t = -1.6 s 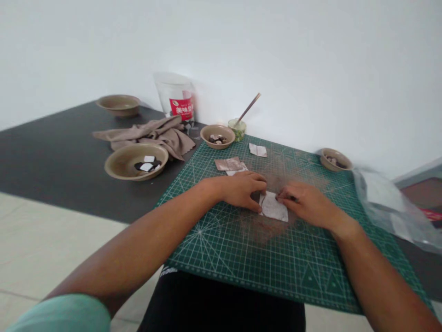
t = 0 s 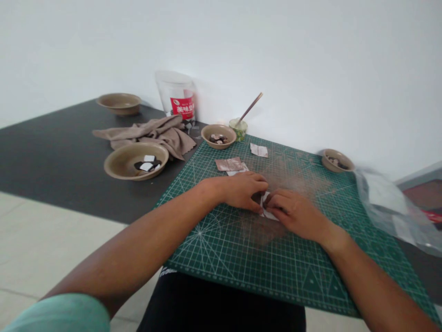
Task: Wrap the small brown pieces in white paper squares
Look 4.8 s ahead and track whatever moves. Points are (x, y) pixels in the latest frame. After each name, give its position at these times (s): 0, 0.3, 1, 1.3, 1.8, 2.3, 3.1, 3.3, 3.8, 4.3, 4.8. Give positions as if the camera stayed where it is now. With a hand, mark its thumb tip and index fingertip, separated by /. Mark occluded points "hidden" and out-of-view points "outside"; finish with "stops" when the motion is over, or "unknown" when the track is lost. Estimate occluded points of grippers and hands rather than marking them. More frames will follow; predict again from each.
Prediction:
small flat brown piece: (266, 205) (268, 205) (274, 216) (280, 208) (268, 209) (275, 195) (278, 196) (277, 215) (269, 206) (278, 196) (280, 211)
right hand: (274, 207)/(272, 211) (274, 206)/(273, 210) (277, 212)/(275, 215) (279, 209)/(278, 212) (276, 210)/(274, 214) (279, 202)/(279, 206) (280, 203)/(280, 206) (281, 213)/(278, 216) (278, 211)/(275, 214) (279, 204)/(279, 206) (278, 210)/(278, 214)

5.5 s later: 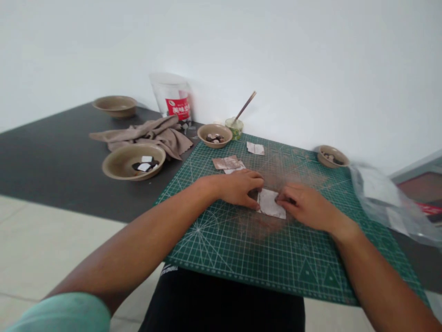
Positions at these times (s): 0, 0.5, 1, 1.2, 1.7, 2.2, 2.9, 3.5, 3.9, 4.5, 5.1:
small flat brown piece: (278, 200) (268, 210) (271, 193) (279, 208) (265, 202) (279, 193) (277, 190) (271, 207) (279, 179) (265, 170) hidden
left hand: (258, 209)/(259, 194) (259, 209)/(259, 194) (259, 209)/(259, 194) (259, 209)/(259, 194) (258, 209)/(259, 194) (259, 210)/(259, 193) (259, 209)/(259, 193) (259, 209)/(260, 193) (283, 188)/(282, 179) (264, 176)/(270, 172) (262, 171)/(262, 172)
right hand: (276, 202)/(277, 206) (273, 209)/(272, 212) (276, 201)/(276, 204) (279, 207)/(278, 211) (275, 205)/(274, 209) (278, 200)/(279, 203) (277, 199)/(277, 203) (277, 208)/(277, 211) (283, 180)/(284, 182) (290, 183)/(286, 175) (275, 213)/(277, 195)

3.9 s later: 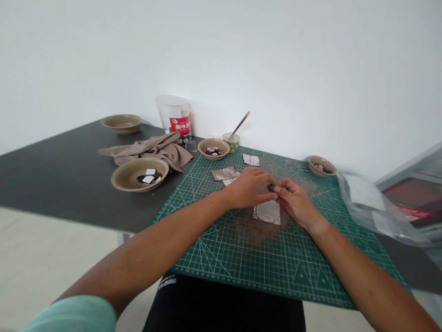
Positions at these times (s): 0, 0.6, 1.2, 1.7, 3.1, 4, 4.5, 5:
white paper square: (267, 211) (267, 211) (267, 209) (287, 183) (294, 173) stops
small flat brown piece: (272, 188) (259, 181) hidden hidden (274, 186) hidden hidden hidden
left hand: (276, 197)/(274, 189) (259, 186)/(264, 183) (257, 182)/(257, 182) (252, 178)/(253, 170) (273, 191)/(277, 183) (261, 184)/(265, 177) stops
right hand: (275, 189)/(277, 191) (282, 192)/(278, 185) (270, 221)/(272, 204) (292, 190)/(291, 187) (283, 182)/(267, 186) (333, 230)/(325, 219) (343, 224)/(339, 220) (343, 221)/(339, 222)

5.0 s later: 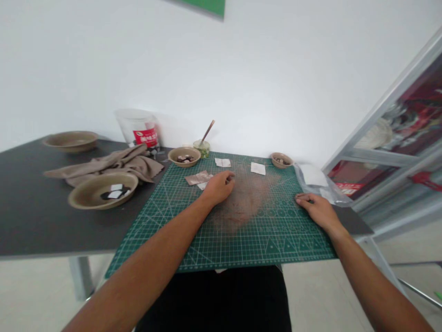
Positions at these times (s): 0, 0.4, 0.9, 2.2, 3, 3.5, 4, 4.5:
small flat brown piece: hidden hidden (255, 179) (246, 184) (242, 183) (237, 175) stops
left hand: (232, 182)/(234, 177) (232, 182)/(235, 177) (240, 184)/(240, 174) (245, 188)/(246, 181) (242, 186)/(243, 180) (236, 179)/(235, 174) (241, 177)/(236, 176) (240, 176)/(241, 177)
right hand: (299, 200)/(297, 201) (296, 201)/(297, 203) (254, 178)/(255, 183) (250, 183)/(247, 183) (245, 186)/(241, 177) (239, 178)/(233, 171) (240, 179)/(235, 172) (240, 181)/(238, 173)

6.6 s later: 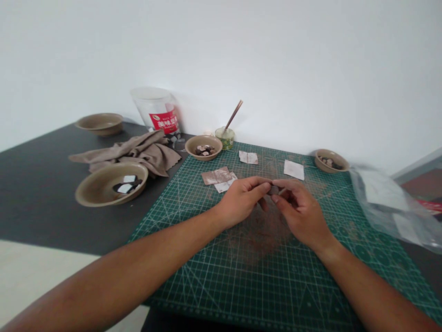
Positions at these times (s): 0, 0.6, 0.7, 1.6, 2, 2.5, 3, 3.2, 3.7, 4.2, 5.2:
small flat brown piece: (274, 190) (275, 190) (276, 191) (233, 278) (232, 275) (277, 195) (281, 191) (280, 189) (278, 189) (274, 191) (274, 193)
left hand: (274, 187)/(277, 188) (275, 189)/(278, 188) (274, 189)/(276, 190) (267, 184)/(271, 186) (268, 184)/(271, 187) (267, 178)/(274, 187) (278, 199)/(280, 188) (278, 197)/(280, 186) (273, 193)/(283, 184) (270, 192)/(281, 188) (276, 198)/(282, 191)
right hand: (275, 197)/(273, 185) (278, 198)/(274, 185) (279, 200)/(275, 186) (239, 289)/(240, 291) (238, 287)/(242, 286) (282, 192)/(286, 199) (286, 187)/(284, 193) (285, 187)/(283, 191) (282, 192)/(279, 188) (278, 197)/(272, 193) (279, 193)/(272, 196)

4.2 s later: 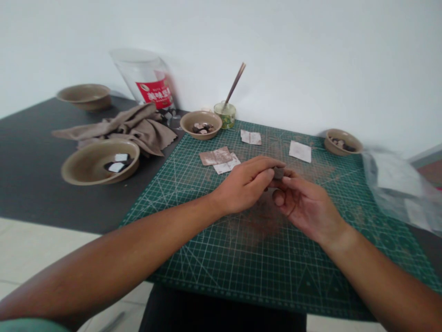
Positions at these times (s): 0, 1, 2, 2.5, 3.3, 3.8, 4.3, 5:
left hand: (273, 173)/(286, 169) (280, 179)/(287, 173) (280, 182)/(285, 169) (283, 182)/(278, 167) (281, 184)/(280, 172) (279, 184)/(279, 174) (268, 186)/(276, 168) (237, 163)/(235, 153)
right hand: (282, 179)/(276, 174) (283, 174)/(275, 177) (286, 170)/(276, 176) (284, 173)/(277, 179) stops

